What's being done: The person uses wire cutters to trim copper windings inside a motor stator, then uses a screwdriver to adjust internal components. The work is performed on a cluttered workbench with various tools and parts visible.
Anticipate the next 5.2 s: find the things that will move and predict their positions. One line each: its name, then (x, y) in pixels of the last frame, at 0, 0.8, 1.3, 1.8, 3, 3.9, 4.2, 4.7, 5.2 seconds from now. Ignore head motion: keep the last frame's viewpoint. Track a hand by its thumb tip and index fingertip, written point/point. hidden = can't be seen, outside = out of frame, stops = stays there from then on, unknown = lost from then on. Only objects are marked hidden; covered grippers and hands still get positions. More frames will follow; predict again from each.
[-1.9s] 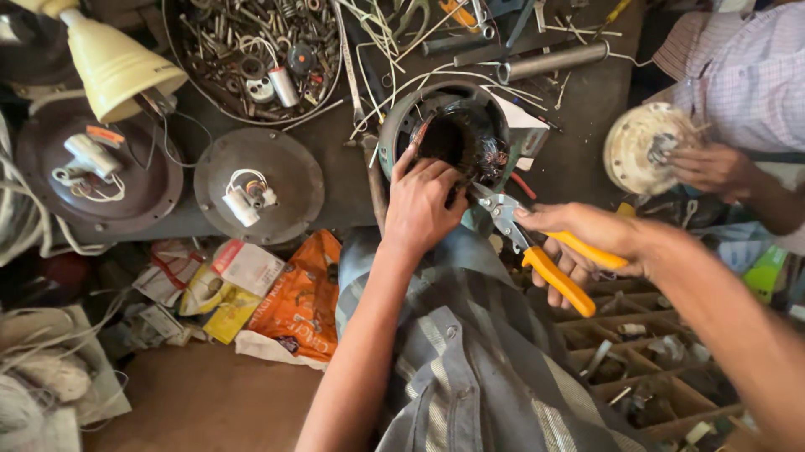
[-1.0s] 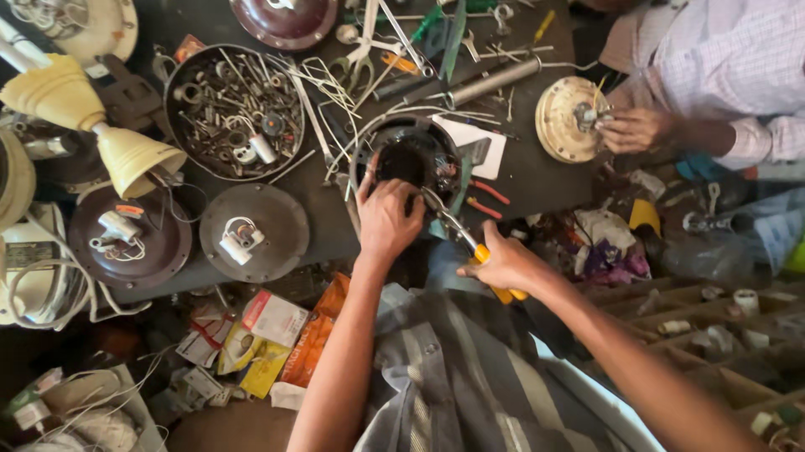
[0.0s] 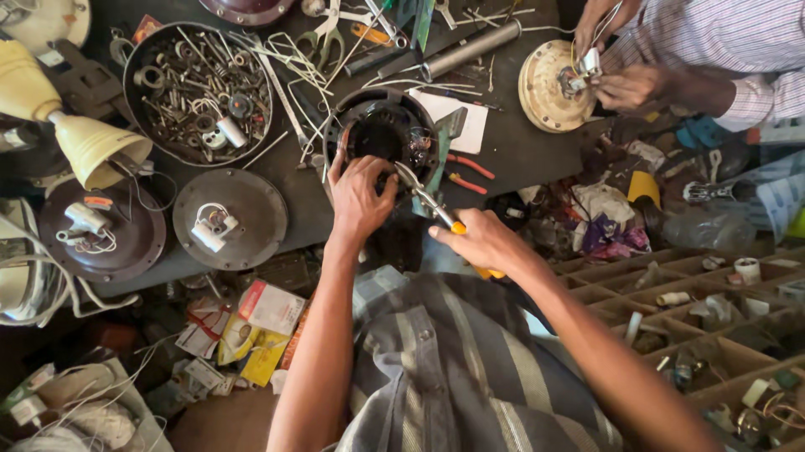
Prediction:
yellow-handled metal snips: (453, 222) (458, 219) (458, 221) (461, 227) (497, 253) (458, 227) (458, 227) (454, 226) (447, 224)
left hand: (393, 174)/(390, 169) (398, 174)/(395, 170) (399, 172)/(395, 168) (401, 173)/(396, 169) (407, 160)/(405, 149) (392, 185)/(383, 174) (392, 186)/(384, 175) (391, 185)/(386, 174) (388, 179)/(382, 174)
right hand: (433, 231)/(454, 238) (439, 228)/(465, 235) (439, 226)/(468, 229) (451, 231)/(463, 214) (477, 259)/(489, 252) (439, 233)/(460, 239) (440, 234)/(470, 242) (434, 228)/(457, 231) (431, 228)/(450, 232)

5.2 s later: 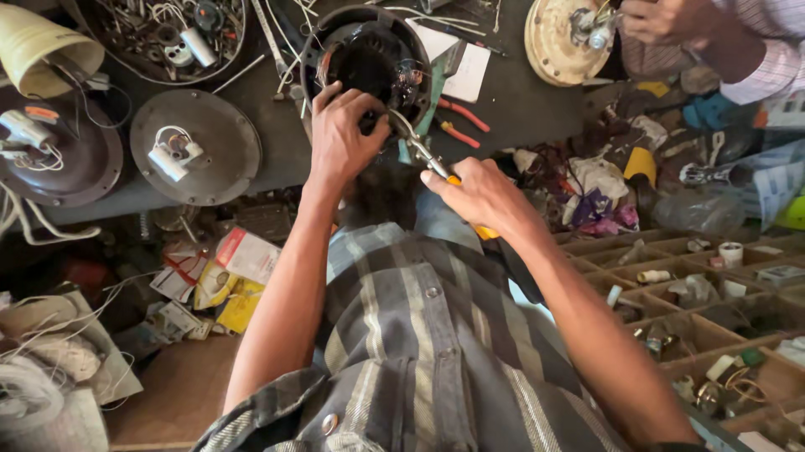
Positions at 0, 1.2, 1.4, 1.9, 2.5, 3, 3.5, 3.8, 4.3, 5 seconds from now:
yellow-handled metal snips: (447, 175) (446, 175) (452, 172) (459, 188) (460, 199) (450, 175) (449, 175) (435, 174) (450, 169) (437, 181)
left hand: (387, 118)/(380, 112) (390, 117)/(383, 113) (388, 114)/(382, 111) (390, 115)/(382, 109) (403, 109)/(399, 101) (388, 122)/(390, 106) (385, 116)/(387, 108) (387, 119)/(387, 108) (387, 120)/(386, 107) (381, 117)/(375, 107)
right hand: (429, 177)/(449, 184) (427, 197)/(450, 198) (437, 190)/(449, 190) (441, 194)/(456, 188) (442, 207)/(459, 203) (430, 179)/(459, 191) (429, 179)/(460, 187) (419, 176)/(443, 183) (431, 187)/(452, 189) (416, 192)/(435, 200)

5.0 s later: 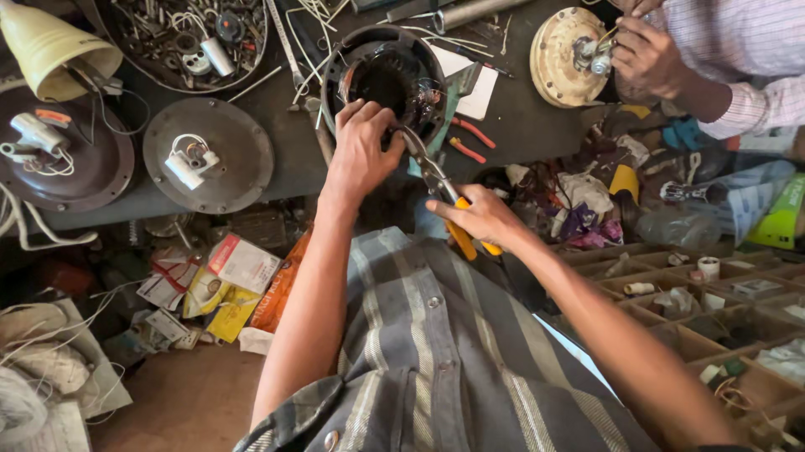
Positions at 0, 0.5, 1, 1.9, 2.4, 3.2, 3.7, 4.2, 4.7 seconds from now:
yellow-handled metal snips: (450, 196) (449, 195) (436, 193) (440, 201) (437, 200) (439, 193) (456, 206) (489, 224) (458, 207)
green motor stator with copper windings: (384, 88) (389, 87) (395, 72) (399, 92) (397, 90) (398, 82) (406, 90) (405, 94) (399, 93)
left hand: (399, 132)/(394, 122) (401, 134)/(396, 119) (406, 135)/(400, 124) (408, 136)/(403, 126) (409, 137)/(404, 130) (410, 140)/(406, 127) (419, 135)/(415, 126) (423, 130)/(423, 120) (410, 125)/(402, 117)
right hand: (431, 206)/(447, 214) (431, 201)/(447, 209) (423, 199)/(438, 201) (426, 204)/(435, 204) (422, 204)/(427, 205) (431, 199)/(441, 193) (444, 211)/(452, 211) (472, 226)/(479, 231) (445, 212)/(459, 218)

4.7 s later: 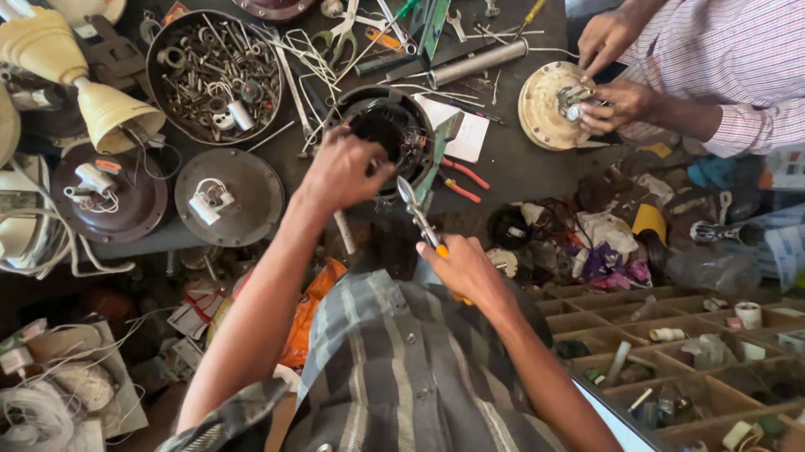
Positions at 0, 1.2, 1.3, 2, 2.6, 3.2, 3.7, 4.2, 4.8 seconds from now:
yellow-handled metal snips: (435, 242) (427, 248) (432, 249) (421, 235) (422, 239) (423, 238) (424, 241) (429, 238) (423, 266)
left hand: (388, 167)/(382, 160) (390, 187)/(389, 174) (392, 184)/(389, 174) (389, 178)/(390, 171) (390, 173)/(390, 169) (389, 174)/(389, 170) (388, 172)/(389, 168) (391, 173)/(393, 169) (393, 188)/(395, 175)
right hand: (421, 247)/(439, 253) (416, 248)/(426, 246) (418, 253)/(430, 251) (414, 241)/(428, 240) (413, 238)/(421, 237) (413, 266)/(418, 240) (411, 242)/(424, 248) (409, 242)/(421, 252) (418, 275)/(429, 261)

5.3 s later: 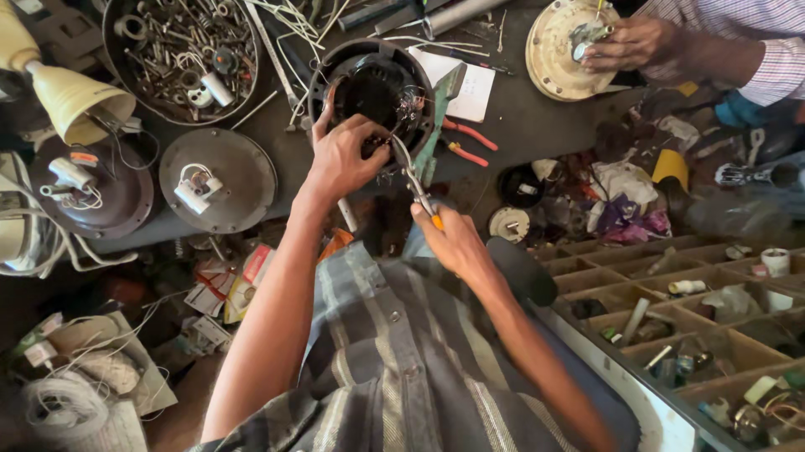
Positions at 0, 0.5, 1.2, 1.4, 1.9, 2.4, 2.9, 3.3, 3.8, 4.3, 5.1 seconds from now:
yellow-handled metal snips: (429, 211) (429, 209) (424, 202) (428, 209) (425, 217) (422, 201) (421, 206) (427, 210) (515, 231) (507, 225) (500, 156)
green motor stator with copper windings: (372, 100) (369, 100) (369, 96) (375, 99) (368, 103) (370, 100) (367, 98) (374, 100) (367, 111) (346, 116) (322, 140)
left hand: (385, 151)/(385, 137) (384, 149)/(382, 137) (383, 148)/(381, 138) (387, 150)/(383, 137) (379, 161)/(383, 138) (377, 160)/(381, 137) (379, 162)/(381, 140) (385, 152)/(382, 141) (386, 148)/(378, 132) (377, 119)/(368, 119) (332, 166)/(301, 148)
right hand: (416, 209)/(428, 222) (409, 205)/(425, 210) (410, 206)/(423, 210) (410, 209)/(421, 213) (410, 220)/(425, 227) (405, 207)/(426, 218) (414, 205)/(425, 204) (413, 215)/(426, 221) (490, 232)/(497, 237) (484, 238)/(498, 242) (468, 172)/(514, 137)

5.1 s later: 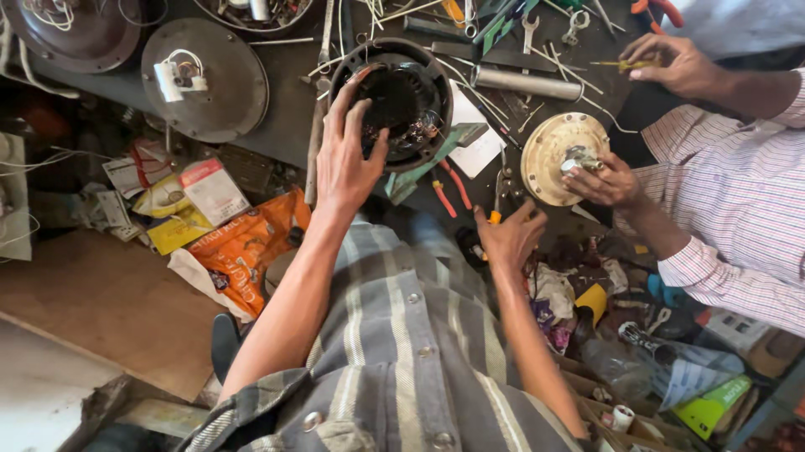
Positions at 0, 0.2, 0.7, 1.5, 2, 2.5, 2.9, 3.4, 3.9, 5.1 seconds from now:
yellow-handled metal snips: (498, 213) (496, 213) (492, 202) (538, 204) stops
green motor stator with copper windings: (391, 104) (385, 105) (382, 101) (435, 111) (421, 128) (417, 155) (423, 159) (444, 175) (412, 164) (416, 152)
left hand: (385, 132)/(369, 100) (381, 137)/(358, 103) (375, 132)/(365, 127) (425, 87)/(410, 54) (406, 107)/(397, 92) (397, 123)/(382, 94) (379, 116)/(396, 93) (406, 109)/(433, 100) (387, 151)/(401, 108) (415, 143)/(407, 127)
right hand: (476, 209)/(529, 203) (473, 214)/(527, 196) (472, 203)/(509, 177) (499, 121)/(503, 103) (479, 139)/(469, 120) (477, 165)/(475, 156) (492, 168)/(495, 172) (519, 219)/(508, 217) (493, 206)/(478, 201) (522, 174)/(500, 182)

